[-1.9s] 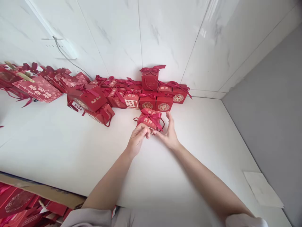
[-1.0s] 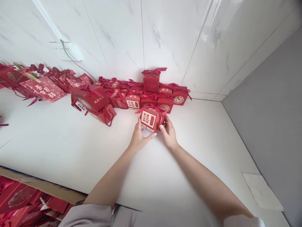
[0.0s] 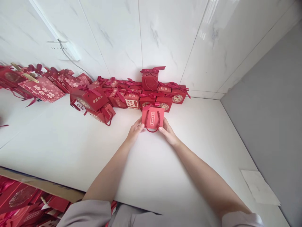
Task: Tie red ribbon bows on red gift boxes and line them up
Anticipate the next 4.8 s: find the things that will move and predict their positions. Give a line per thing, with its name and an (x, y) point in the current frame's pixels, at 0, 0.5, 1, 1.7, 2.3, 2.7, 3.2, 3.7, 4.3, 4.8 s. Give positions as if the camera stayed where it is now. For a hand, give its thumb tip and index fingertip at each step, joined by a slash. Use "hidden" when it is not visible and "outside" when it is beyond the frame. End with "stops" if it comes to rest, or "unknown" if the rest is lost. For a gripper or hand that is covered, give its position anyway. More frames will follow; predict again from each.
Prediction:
red gift box with white label and cord handles: (153, 119) (151, 117) (146, 116) (150, 120) (149, 120) (149, 120) (150, 120) (149, 120) (155, 123) (146, 118)
left hand: (144, 124)/(145, 118) (149, 128)/(146, 117) (132, 118)/(146, 119) (135, 117)/(152, 130) (135, 117)/(152, 130) (135, 117)/(152, 130) (135, 117)/(152, 132) (136, 117)/(152, 131) (153, 137)/(150, 121) (147, 130)/(137, 117)
right hand: (159, 127)/(159, 113) (152, 134)/(164, 114) (161, 124)/(161, 120) (163, 120)/(157, 131) (163, 120)/(157, 132) (164, 120)/(158, 132) (164, 120)/(158, 132) (164, 120)/(158, 132) (165, 120)/(163, 120) (162, 122)/(164, 117)

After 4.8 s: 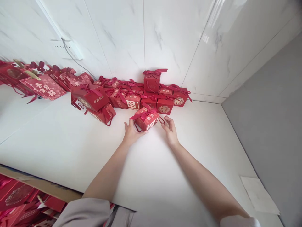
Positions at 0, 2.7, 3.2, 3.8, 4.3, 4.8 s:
red gift box with gold emblem and ribbon bow: (93, 99) (93, 99) (93, 99) (91, 97) (145, 145) (149, 137)
left hand: (147, 131)/(137, 118) (4, 207)/outside unknown
right hand: (162, 124)/(165, 119) (160, 131)/(159, 130) (159, 131)/(158, 130) (160, 129)/(158, 129) (162, 128)/(160, 127) (143, 158)/(144, 153)

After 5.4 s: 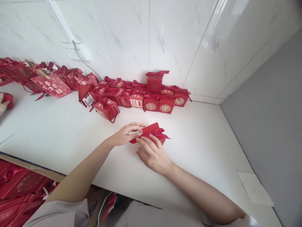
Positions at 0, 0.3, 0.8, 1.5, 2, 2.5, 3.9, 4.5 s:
red gift box with gold emblem and ribbon bow: (152, 134) (150, 132) (148, 143) (146, 147) stops
left hand: (141, 134)/(141, 137) (138, 134)/(140, 138) (142, 134)/(140, 142) (147, 140)/(134, 143) (147, 145)/(136, 147) (144, 149)/(143, 146) (142, 145)/(137, 148) (143, 141)/(137, 146)
right hand: (141, 152)/(138, 151) (144, 148)/(136, 143) (162, 151)/(159, 155) (165, 151)/(167, 154) (157, 146)/(167, 151) (159, 148)/(167, 153) (164, 159)/(159, 146) (162, 147)/(167, 154)

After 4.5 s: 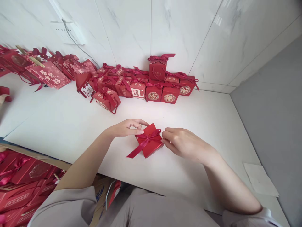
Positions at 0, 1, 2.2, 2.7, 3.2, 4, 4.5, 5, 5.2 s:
red gift box with gold emblem and ribbon bow: (150, 140) (151, 143) (151, 142) (154, 140) (156, 134) (156, 136) (156, 137) (155, 140) (155, 140)
left hand: (145, 133)/(139, 138) (143, 139)/(139, 141) (147, 143)/(137, 138) (142, 136)/(138, 135) (145, 134)/(138, 137) (143, 140)/(138, 142) (144, 141)/(139, 143) (136, 152)/(135, 149) (139, 126)/(140, 124)
right hand: (165, 139)/(170, 146) (165, 146)/(177, 152) (161, 141)/(162, 144) (163, 135)/(167, 140) (165, 131)/(168, 138) (165, 130)/(168, 136) (164, 130)/(168, 137) (162, 128)/(169, 137) (162, 127)/(170, 136)

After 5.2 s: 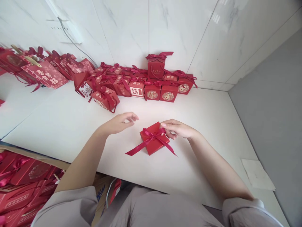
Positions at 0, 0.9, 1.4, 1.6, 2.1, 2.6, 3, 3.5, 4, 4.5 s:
left hand: (138, 124)/(140, 122) (155, 137)/(153, 138) (144, 136)/(146, 132) (145, 137)/(145, 136) (148, 134)/(143, 138) (148, 134)/(143, 138) (149, 132)/(144, 138) (149, 136)/(144, 138) (148, 138)/(144, 139) (147, 140)/(143, 138)
right hand: (161, 125)/(169, 134) (159, 130)/(166, 133) (163, 133)/(165, 137) (162, 133)/(165, 138) (160, 132)/(166, 136) (160, 139)/(163, 142) (165, 137)/(167, 143) (166, 138)/(168, 145) (164, 140)/(166, 143) (163, 138)/(168, 143)

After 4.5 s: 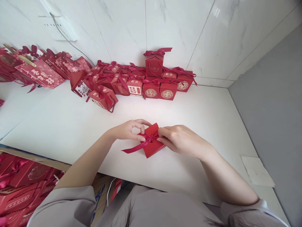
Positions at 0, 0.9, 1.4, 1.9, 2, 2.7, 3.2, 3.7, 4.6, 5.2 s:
red gift box with gold emblem and ribbon bow: (152, 140) (152, 140) (152, 139) (152, 139) (152, 139) (152, 139) (151, 140) (150, 142) (146, 140) (148, 135)
left hand: (145, 140)/(141, 138) (143, 141)/(142, 139) (143, 140)/(140, 138) (144, 142)/(141, 139) (144, 142)/(141, 139) (144, 141)/(140, 140) (144, 141)/(140, 139) (146, 137)/(139, 140) (144, 137)/(136, 138) (144, 130)/(139, 136)
right hand: (161, 138)/(167, 142) (163, 137)/(164, 141) (169, 130)/(164, 138) (165, 133)/(174, 140) (164, 135)/(178, 143) (169, 139)/(178, 145) (173, 144)/(178, 145) (160, 138)/(159, 136) (156, 137)/(160, 142) (156, 133)/(164, 138)

